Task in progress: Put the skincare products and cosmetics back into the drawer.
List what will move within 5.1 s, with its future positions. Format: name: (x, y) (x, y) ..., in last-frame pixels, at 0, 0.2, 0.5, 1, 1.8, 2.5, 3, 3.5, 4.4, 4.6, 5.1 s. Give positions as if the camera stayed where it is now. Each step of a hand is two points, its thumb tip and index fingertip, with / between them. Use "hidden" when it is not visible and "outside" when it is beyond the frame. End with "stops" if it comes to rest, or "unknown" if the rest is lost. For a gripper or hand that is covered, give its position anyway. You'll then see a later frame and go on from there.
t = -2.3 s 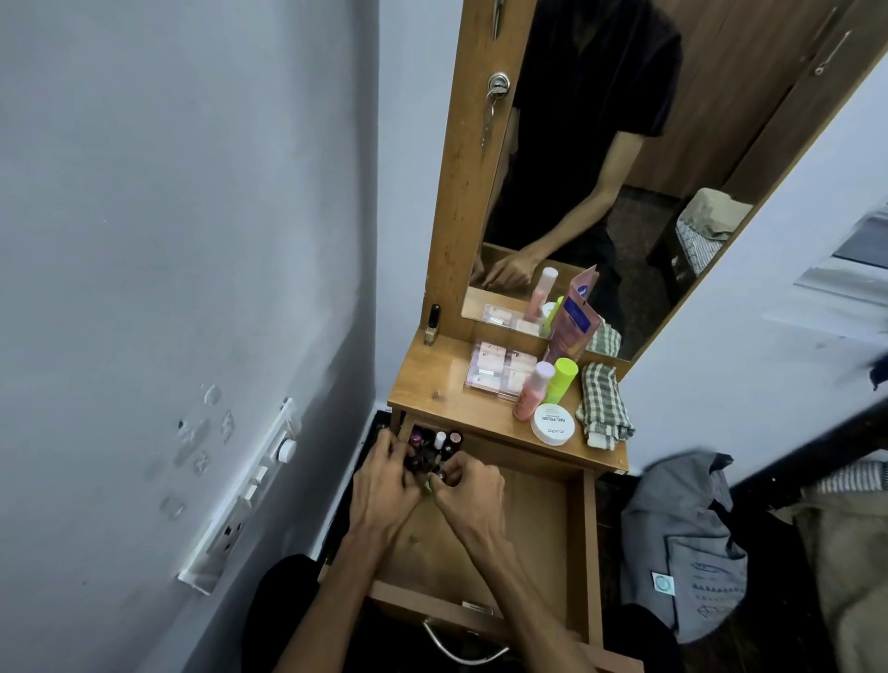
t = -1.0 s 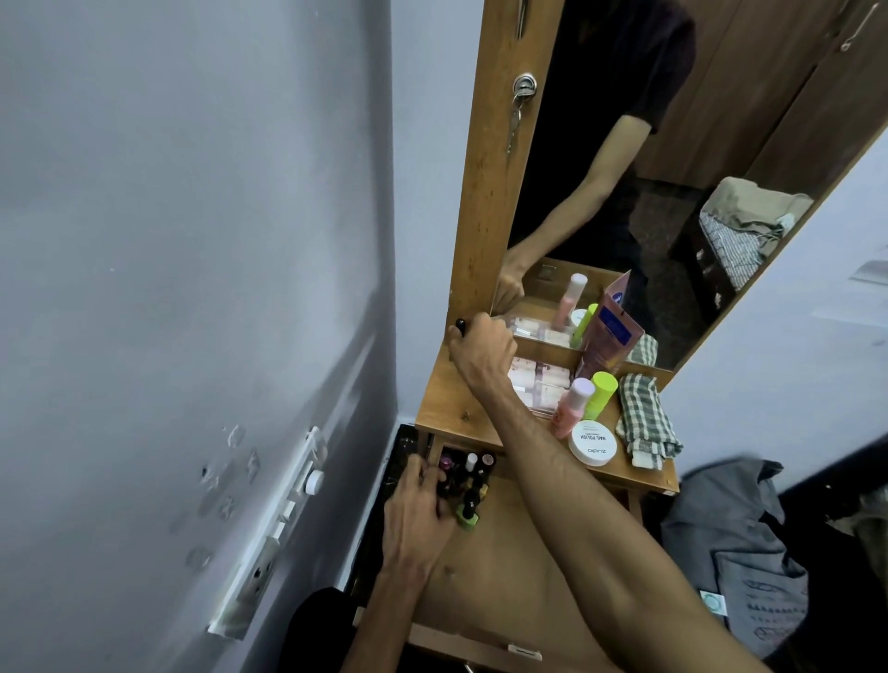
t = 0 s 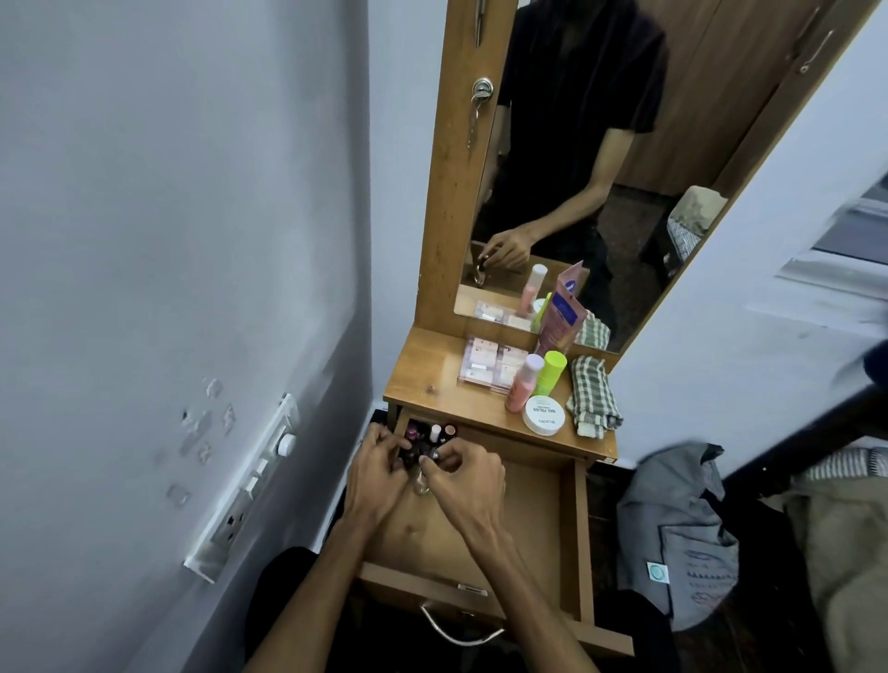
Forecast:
small pink bottle with lilac cap: (523, 383) (523, 383) (523, 383) (523, 383) (527, 378) (481, 456) (429, 507) (423, 508) (431, 514) stops
left hand: (396, 465)/(408, 450) (390, 469)/(410, 449) (384, 472)/(408, 448) (402, 478)/(411, 457) (411, 488)/(413, 457) (403, 495)/(413, 457) (397, 499)/(412, 458) (404, 504)/(411, 458) (409, 498)/(412, 453) (409, 496)/(411, 453) (401, 499)/(411, 456)
right hand: (425, 458)/(434, 460) (414, 474)/(418, 474) (406, 464)/(413, 465) (408, 462)/(415, 454) (519, 371)/(550, 360) (484, 442)/(493, 440) (438, 515)/(446, 511) (432, 513)/(447, 511) (565, 314)/(571, 320) (569, 308)/(572, 315) (590, 304)/(594, 303)

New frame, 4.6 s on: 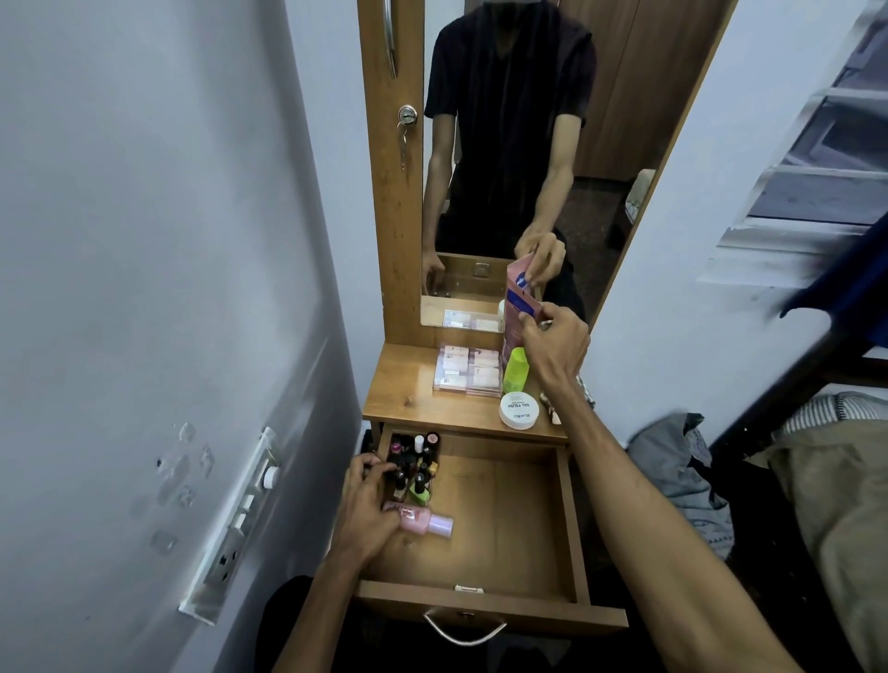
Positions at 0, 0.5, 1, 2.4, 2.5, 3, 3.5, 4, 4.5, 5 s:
pink tube with blue label: (519, 316) (508, 306) (449, 513) (444, 558) stops
lime green bottle: (516, 369) (516, 369) (516, 369) (516, 369) (516, 369) (520, 369) (524, 397) (526, 539) (523, 570) (522, 573)
left hand: (400, 509)/(397, 467) (392, 513)/(397, 470) (396, 510)/(389, 468) (427, 538)/(395, 470) (426, 537)/(395, 470) (423, 533)/(395, 470) (416, 532)/(393, 472) (403, 528)/(392, 474) stops
right hand: (523, 306)/(529, 311) (536, 300)/(541, 298) (483, 522)/(479, 518) (533, 388)/(551, 376) (519, 371)/(548, 356) (513, 364)/(524, 351) (521, 391)/(534, 375) (520, 536)/(528, 525) (513, 577)/(527, 557) (518, 420)/(537, 396)

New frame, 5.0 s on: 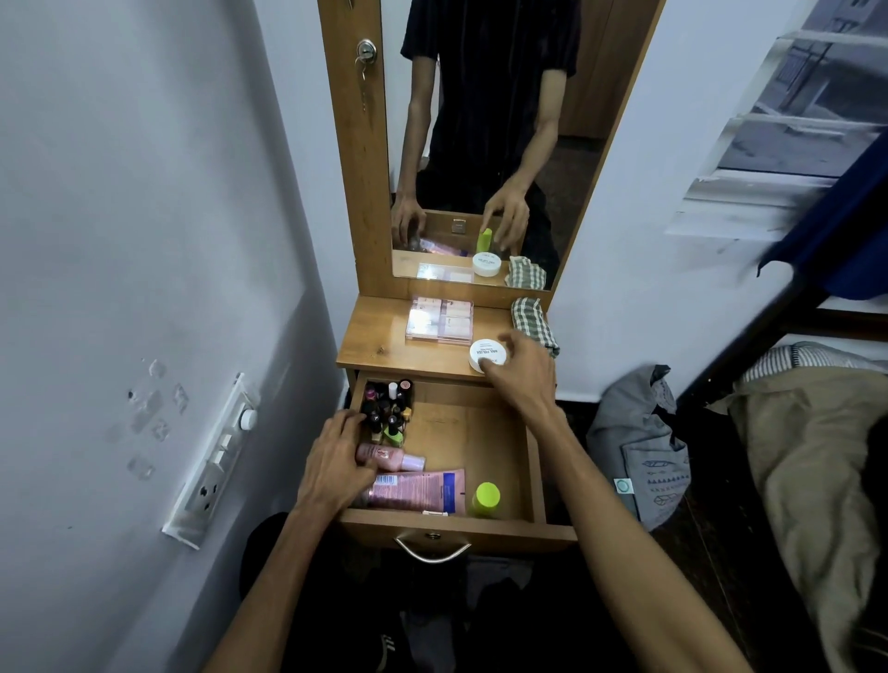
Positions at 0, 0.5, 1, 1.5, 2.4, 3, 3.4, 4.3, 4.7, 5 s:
round white cream jar: (487, 355) (484, 353) (478, 414) (487, 457) (494, 479) stops
clear plastic case with pink contents: (440, 319) (440, 319) (440, 319) (440, 319) (440, 319) (438, 317) (437, 316) (455, 428) stops
right hand: (482, 362)/(501, 341) (470, 363)/(491, 337) (456, 423)/(478, 398) (474, 463)/(492, 444) (455, 324)/(476, 343) unknown

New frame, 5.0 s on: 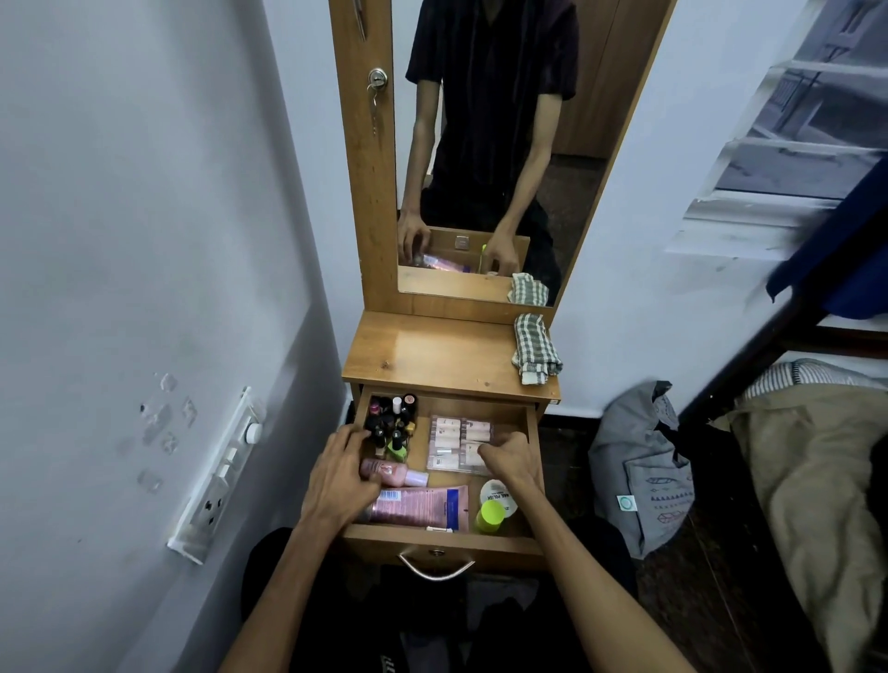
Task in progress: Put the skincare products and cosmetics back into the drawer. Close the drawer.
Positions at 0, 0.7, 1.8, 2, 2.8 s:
wooden drawer with metal handle: (443, 475) (443, 475) (444, 470) (445, 457) (448, 415)
left hand: (376, 478)/(368, 433) (368, 485)/(365, 467) (361, 511)/(330, 489) (363, 494)/(327, 470) (357, 429)/(358, 428)
right hand: (483, 449)/(483, 452) (489, 514)/(495, 513) (525, 530)/(546, 527) (523, 511)/(546, 508) (538, 435)/(542, 449)

